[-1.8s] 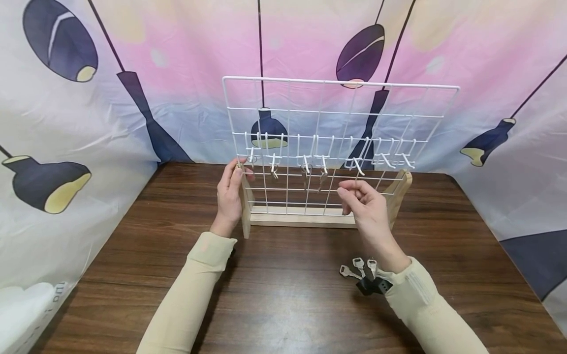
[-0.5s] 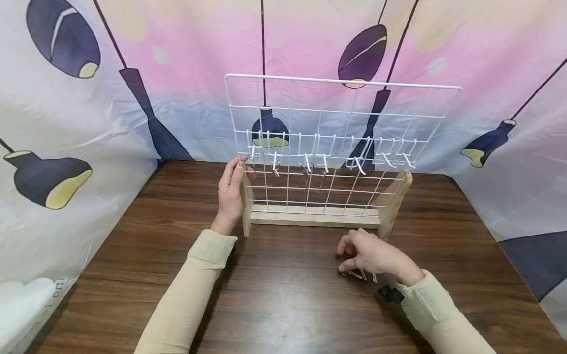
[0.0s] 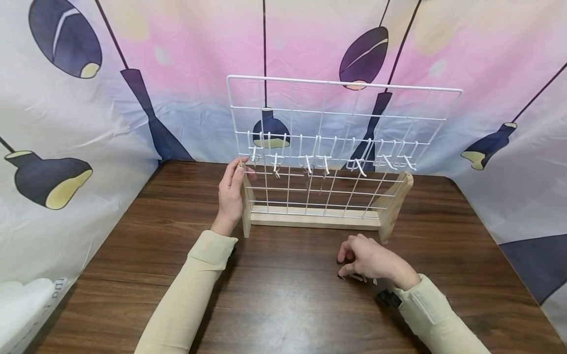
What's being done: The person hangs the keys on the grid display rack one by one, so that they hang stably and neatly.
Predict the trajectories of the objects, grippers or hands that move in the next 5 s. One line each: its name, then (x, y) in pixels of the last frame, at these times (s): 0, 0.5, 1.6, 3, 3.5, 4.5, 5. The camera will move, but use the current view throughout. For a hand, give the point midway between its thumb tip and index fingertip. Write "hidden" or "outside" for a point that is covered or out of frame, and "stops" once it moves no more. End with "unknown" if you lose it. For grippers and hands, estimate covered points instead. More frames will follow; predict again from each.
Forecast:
silver key with ring: (353, 276) (356, 280) (350, 278) (337, 256) (340, 241) (352, 202) (359, 189)
right hand: (334, 270) (334, 276) (338, 274) (331, 257) (333, 231) (355, 195) (359, 182)

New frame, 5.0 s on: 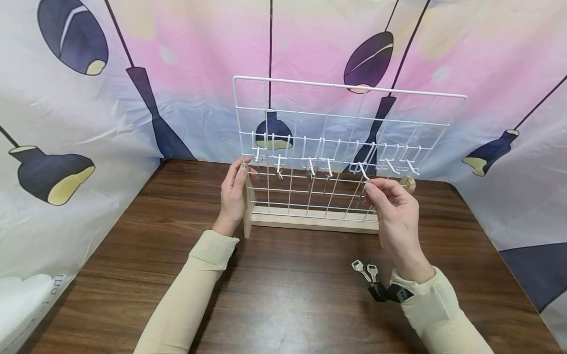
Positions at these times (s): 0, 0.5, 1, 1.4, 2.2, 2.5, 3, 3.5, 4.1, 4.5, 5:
right hand: (362, 185) (364, 182) (364, 181) (363, 183) (355, 210) (342, 246) (348, 261) (349, 265) stops

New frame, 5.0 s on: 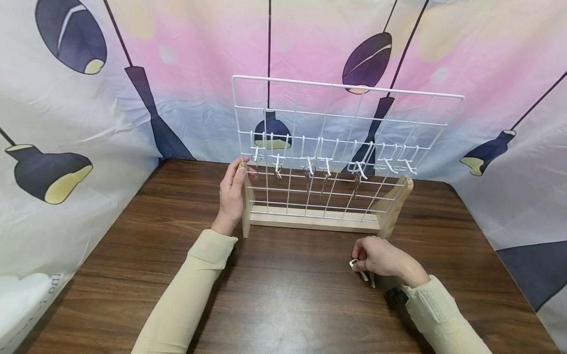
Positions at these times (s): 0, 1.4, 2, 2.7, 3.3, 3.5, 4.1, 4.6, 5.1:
silver key with ring: (359, 269) (354, 262) (348, 253) (352, 248) (350, 244) (352, 240) (351, 250) (352, 242) (353, 226)
right hand: (348, 265) (346, 252) (347, 244) (352, 241) (352, 239) (350, 239) (342, 244) (347, 234) (355, 220)

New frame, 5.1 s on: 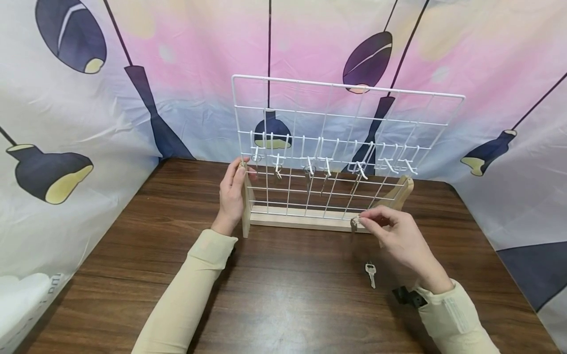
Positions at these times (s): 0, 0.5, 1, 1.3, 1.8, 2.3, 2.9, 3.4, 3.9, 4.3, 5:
silver key with ring: (353, 226) (370, 207) (387, 197) (388, 195) (388, 193) (386, 193) (388, 192) (389, 192) (390, 192) (389, 191) (381, 183)
right hand: (355, 220) (372, 199) (386, 186) (391, 182) (392, 180) (392, 179) (392, 178) (393, 178) (392, 177) (391, 176) (386, 182)

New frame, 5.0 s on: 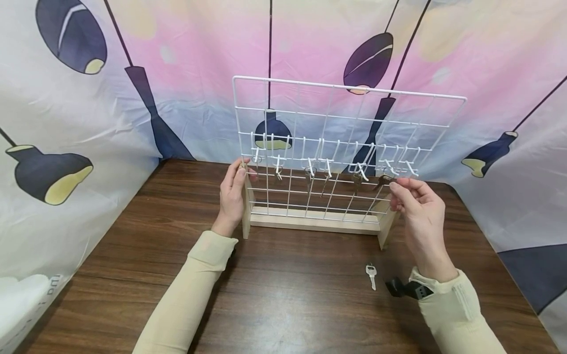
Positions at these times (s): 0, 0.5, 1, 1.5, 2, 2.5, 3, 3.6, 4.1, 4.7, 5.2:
silver key with ring: (372, 275) (372, 275) (372, 278) (372, 277) (373, 276) (375, 275) (375, 266) (377, 250) (394, 217) (409, 194) (409, 189)
right hand: (387, 184) (364, 240) (363, 265) (364, 268) (368, 270) (371, 268) (373, 257) (376, 236) (397, 209) (415, 185) (416, 177)

